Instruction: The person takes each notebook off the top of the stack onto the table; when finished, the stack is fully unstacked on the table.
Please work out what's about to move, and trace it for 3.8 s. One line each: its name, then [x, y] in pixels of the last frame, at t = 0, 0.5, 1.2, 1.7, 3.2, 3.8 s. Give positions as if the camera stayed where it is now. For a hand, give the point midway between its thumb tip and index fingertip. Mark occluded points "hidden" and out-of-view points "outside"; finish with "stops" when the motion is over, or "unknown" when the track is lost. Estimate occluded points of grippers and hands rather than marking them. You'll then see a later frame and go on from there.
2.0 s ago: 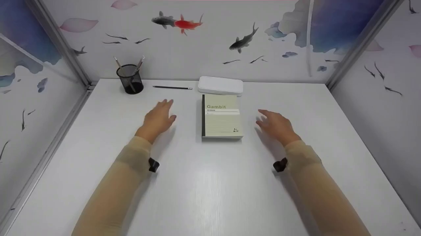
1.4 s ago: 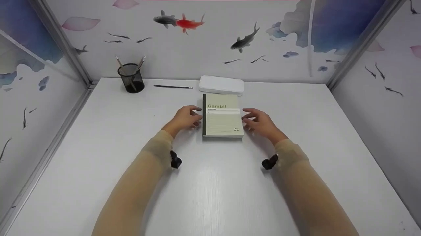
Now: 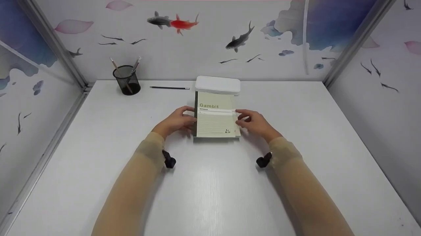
beige notebook with black spine: [215, 113] [205, 115] [184, 112] [149, 114] [132, 122] [133, 122]
left hand: [199, 116] [191, 117] [169, 115] [135, 117] [118, 126] [129, 119]

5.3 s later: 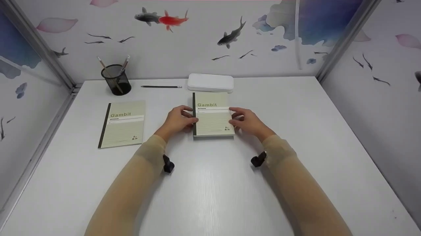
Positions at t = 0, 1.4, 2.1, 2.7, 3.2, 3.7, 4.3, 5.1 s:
beige notebook with black spine: [213, 113] [205, 113] [180, 110] [167, 115] [168, 118] stops
left hand: [199, 116] [190, 114] [165, 113] [152, 117] [154, 122] [154, 127] [178, 122] [198, 117]

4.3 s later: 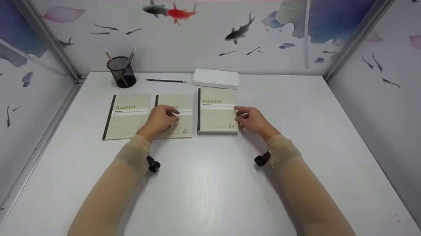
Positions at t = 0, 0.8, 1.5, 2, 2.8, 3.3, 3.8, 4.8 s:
beige notebook with black spine: [218, 109] [218, 110] [226, 110] [230, 111] [255, 109] [270, 109] [267, 114] [262, 115]
left hand: [182, 117] [203, 113] stops
right hand: [238, 114] [237, 112] [239, 111] [242, 111] [269, 111] [284, 111] [280, 114] [266, 116]

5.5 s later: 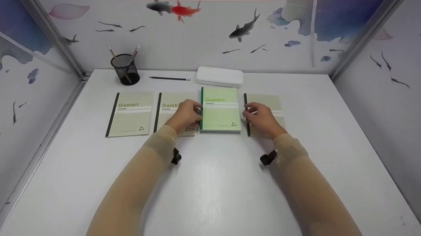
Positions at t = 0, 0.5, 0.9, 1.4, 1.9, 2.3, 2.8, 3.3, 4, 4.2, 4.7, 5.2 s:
green notebook with green spine: [220, 108] [220, 109] [222, 109] [224, 110] [229, 112] [246, 113] [275, 113] [299, 113] [310, 118] stops
right hand: [246, 111] [241, 108] [237, 109] [242, 110] [250, 110] [266, 111] [295, 112] [318, 114] [329, 117] [327, 118] [323, 119] [281, 113]

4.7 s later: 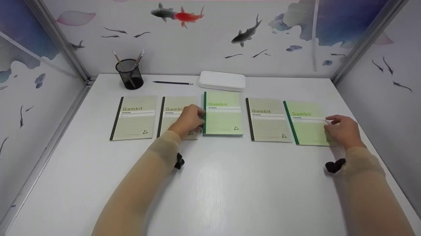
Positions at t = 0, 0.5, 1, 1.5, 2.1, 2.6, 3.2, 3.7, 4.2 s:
green notebook with green spine: [223, 113] [223, 113] [223, 113] [223, 113] [225, 112] [224, 112] [234, 113] [238, 120] [237, 140]
right hand: [326, 123] [284, 117] [251, 114] [242, 111] [241, 112] [242, 111] [252, 109] [258, 117] [257, 135]

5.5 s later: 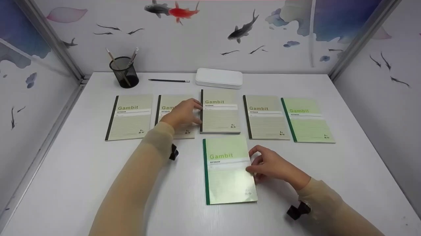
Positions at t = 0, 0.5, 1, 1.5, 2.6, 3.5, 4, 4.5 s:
beige notebook with black spine: [220, 110] [220, 110] [220, 110] [220, 110] [222, 111] [234, 115] [247, 126] [264, 138]
right hand: [250, 164] [251, 168] [246, 148] [243, 117] [239, 110] [252, 109] [267, 118] [281, 130]

